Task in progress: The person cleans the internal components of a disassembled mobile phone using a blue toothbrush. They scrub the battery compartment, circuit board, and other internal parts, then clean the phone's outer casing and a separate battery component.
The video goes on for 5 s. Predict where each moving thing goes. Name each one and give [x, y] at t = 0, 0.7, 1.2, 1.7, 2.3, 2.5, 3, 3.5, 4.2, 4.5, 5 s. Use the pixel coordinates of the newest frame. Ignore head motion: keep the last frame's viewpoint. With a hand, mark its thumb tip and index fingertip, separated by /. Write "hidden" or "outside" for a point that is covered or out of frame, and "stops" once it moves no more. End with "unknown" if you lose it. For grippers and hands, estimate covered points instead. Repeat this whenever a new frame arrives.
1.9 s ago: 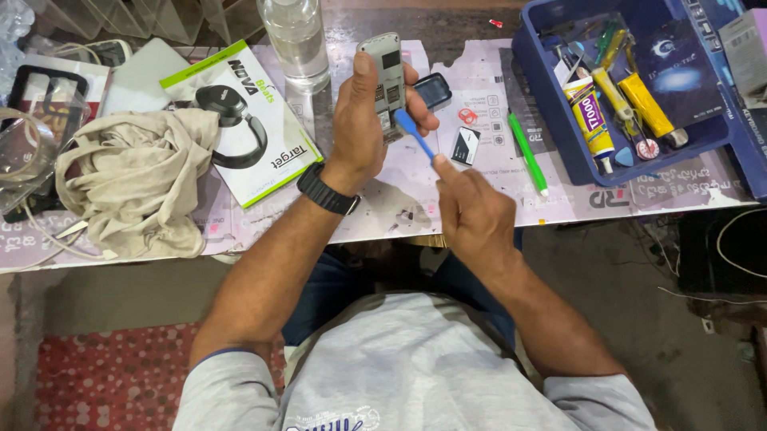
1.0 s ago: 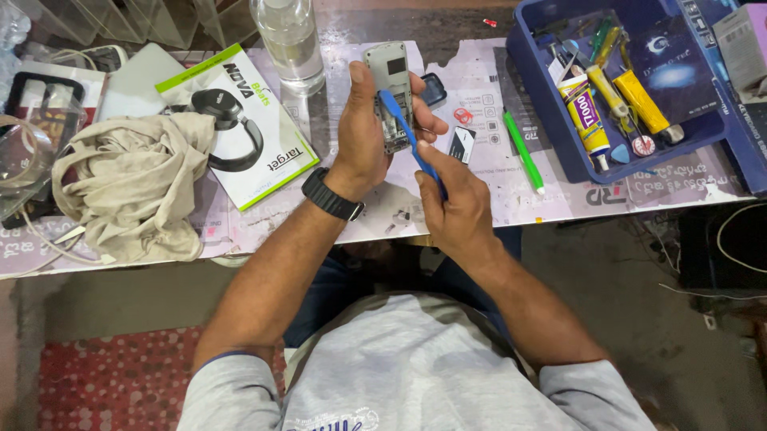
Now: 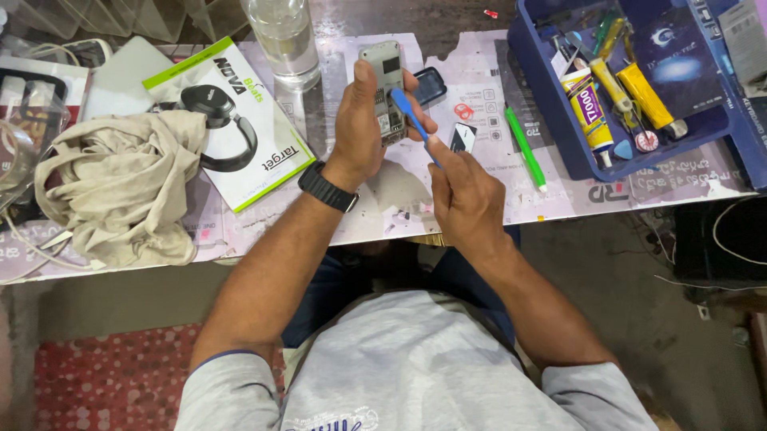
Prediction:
blue toothbrush: [423, 134] [425, 151] [425, 149] [428, 151] [423, 155] [427, 150] [427, 153] [418, 155] [421, 144] [425, 137] [427, 136]
right hand: [431, 170]/[433, 138] [439, 187]/[432, 158] [438, 185]/[432, 159] [438, 186]/[430, 161] [440, 188]/[433, 162] [440, 186]/[433, 160] [441, 183]/[433, 158] [431, 183]/[426, 156] [434, 177]/[430, 150] [436, 170]/[433, 140] [438, 174]/[436, 144]

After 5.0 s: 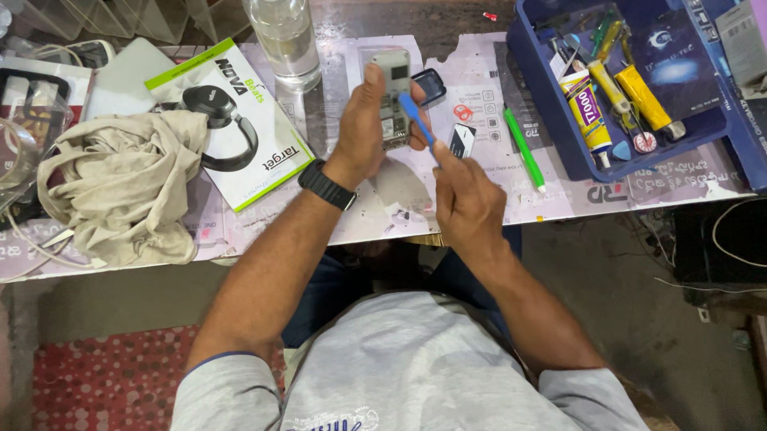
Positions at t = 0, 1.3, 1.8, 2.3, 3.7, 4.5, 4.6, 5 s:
blue toothbrush: [428, 136] [408, 135] [406, 137] [417, 144] [429, 153] [422, 155] [428, 151] [411, 165]
left hand: [362, 67]/[414, 95] [355, 67]/[412, 95] [350, 65]/[410, 91] [343, 64]/[405, 88] [351, 75]/[408, 93] stops
right hand: [439, 174]/[438, 145] [425, 165]/[423, 137] [422, 165]/[420, 137] [436, 173]/[431, 145] [441, 187]/[434, 159] stops

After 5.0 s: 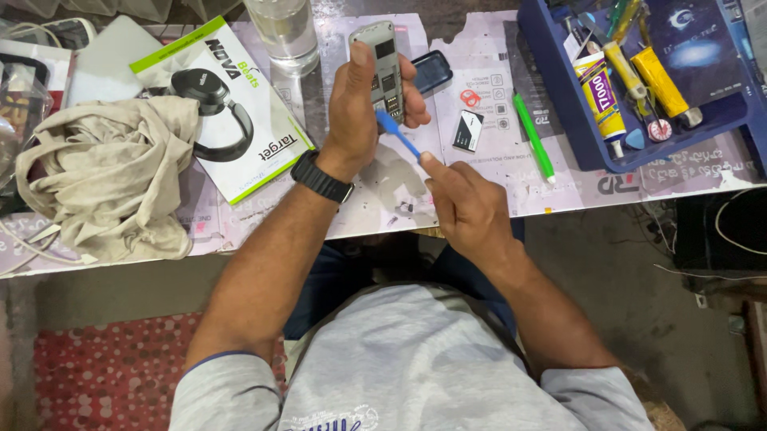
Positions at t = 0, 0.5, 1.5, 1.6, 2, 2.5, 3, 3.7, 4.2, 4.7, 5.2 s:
blue toothbrush: [413, 151] [429, 137] [427, 136] [418, 141] [421, 139] [415, 118] [415, 140] [403, 121] [415, 133] [413, 118] [412, 145]
left hand: [353, 48]/[410, 73] [353, 49]/[410, 72] [353, 48]/[408, 72] [353, 46]/[407, 72] [351, 46]/[406, 71] [343, 44]/[402, 70] [342, 44]/[402, 72] [333, 41]/[398, 69] [338, 41]/[400, 68] [332, 40]/[399, 67] [338, 37]/[401, 66]
right hand: [444, 174]/[434, 146] [447, 168]/[440, 143] [441, 162]/[434, 133] [433, 170]/[427, 141] [436, 167]/[432, 139] [428, 150]/[425, 120] [431, 169]/[427, 141] [415, 151]/[409, 121] [427, 154]/[422, 121] [428, 150]/[424, 121] [432, 171]/[428, 143]

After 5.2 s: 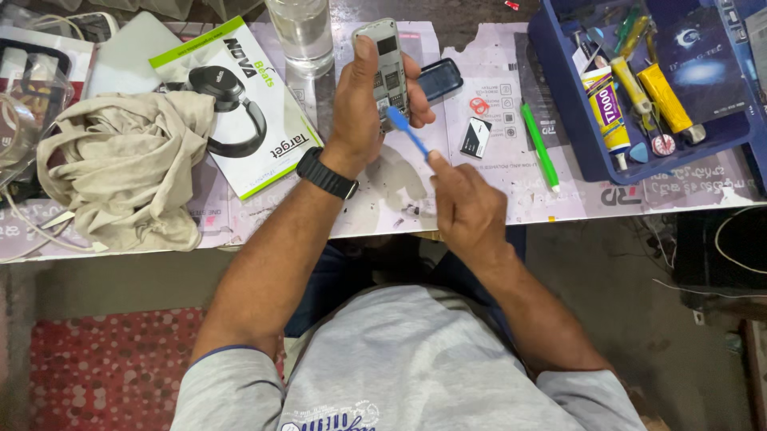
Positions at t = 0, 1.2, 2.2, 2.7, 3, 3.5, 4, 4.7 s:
opened grey mobile phone: [388, 77] [439, 154] [426, 104] [421, 112] [416, 111] [422, 112] stops
blue toothbrush: [422, 148] [448, 134] [484, 135] [474, 142] [465, 143] [475, 141] [469, 159] [481, 144]
left hand: [355, 41]/[414, 71] [420, 185]/[459, 158] [430, 106]/[444, 82] [450, 117]/[442, 98] [450, 113]/[438, 100] [452, 114]/[440, 102] [451, 111]/[440, 100] [454, 118]/[443, 102]
right hand: [440, 175]/[438, 147] [470, 158]/[458, 120] [498, 168]/[498, 140] [483, 174]/[484, 145] [479, 175]/[481, 146] [486, 175]/[485, 149] [493, 182]/[486, 155] [492, 172]/[494, 141]

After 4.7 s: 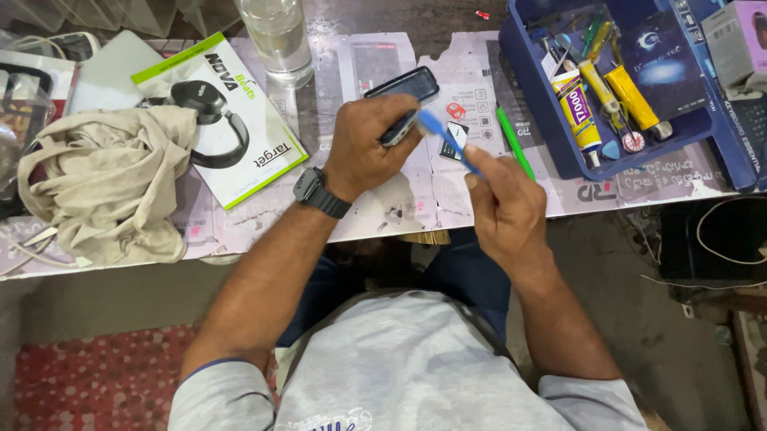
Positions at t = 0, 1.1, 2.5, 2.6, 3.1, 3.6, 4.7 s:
opened grey mobile phone: [399, 127] [395, 130] outside outside outside [376, 91] [372, 109]
blue toothbrush: [458, 150] [449, 154] [330, 23] [332, 26] [337, 37] [448, 118] [429, 127]
left hand: [431, 126]/[419, 111] [428, 126]/[416, 112] outside outside outside [394, 85]/[392, 69] [389, 105]/[386, 93]
right hand: [470, 177]/[469, 147] [459, 183]/[457, 158] [336, 59]/[333, 19] [334, 57]/[333, 17] [340, 54]/[332, 14] [455, 148]/[457, 115] [442, 154]/[436, 124]

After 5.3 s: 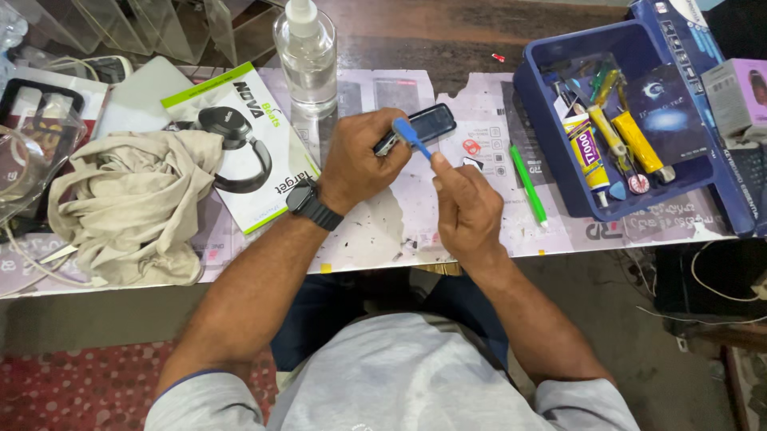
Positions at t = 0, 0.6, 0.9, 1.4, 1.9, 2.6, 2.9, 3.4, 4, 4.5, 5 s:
opened grey mobile phone: [386, 142] [389, 142] [390, 143] [390, 139] [388, 139] [387, 121] [385, 127] [383, 126] [400, 125] stops
blue toothbrush: [427, 154] [432, 165] [432, 164] [438, 152] [425, 152] [425, 121] [415, 127] [414, 127] [442, 129] stops
left hand: [410, 137]/[408, 126] [414, 135]/[405, 125] [414, 140]/[406, 128] [409, 133]/[406, 124] [410, 134]/[405, 120] [409, 117]/[403, 105] [405, 119]/[396, 117] [406, 116]/[400, 115] [421, 119]/[416, 113] [428, 115]/[416, 116] [429, 118]/[414, 119]
right hand: [440, 178]/[438, 154] [449, 193]/[443, 167] [449, 190]/[444, 163] [453, 183]/[447, 156] [426, 174]/[430, 146] [423, 142]/[422, 105] [417, 144]/[417, 111] [419, 148]/[419, 116] [439, 152]/[443, 121] stops

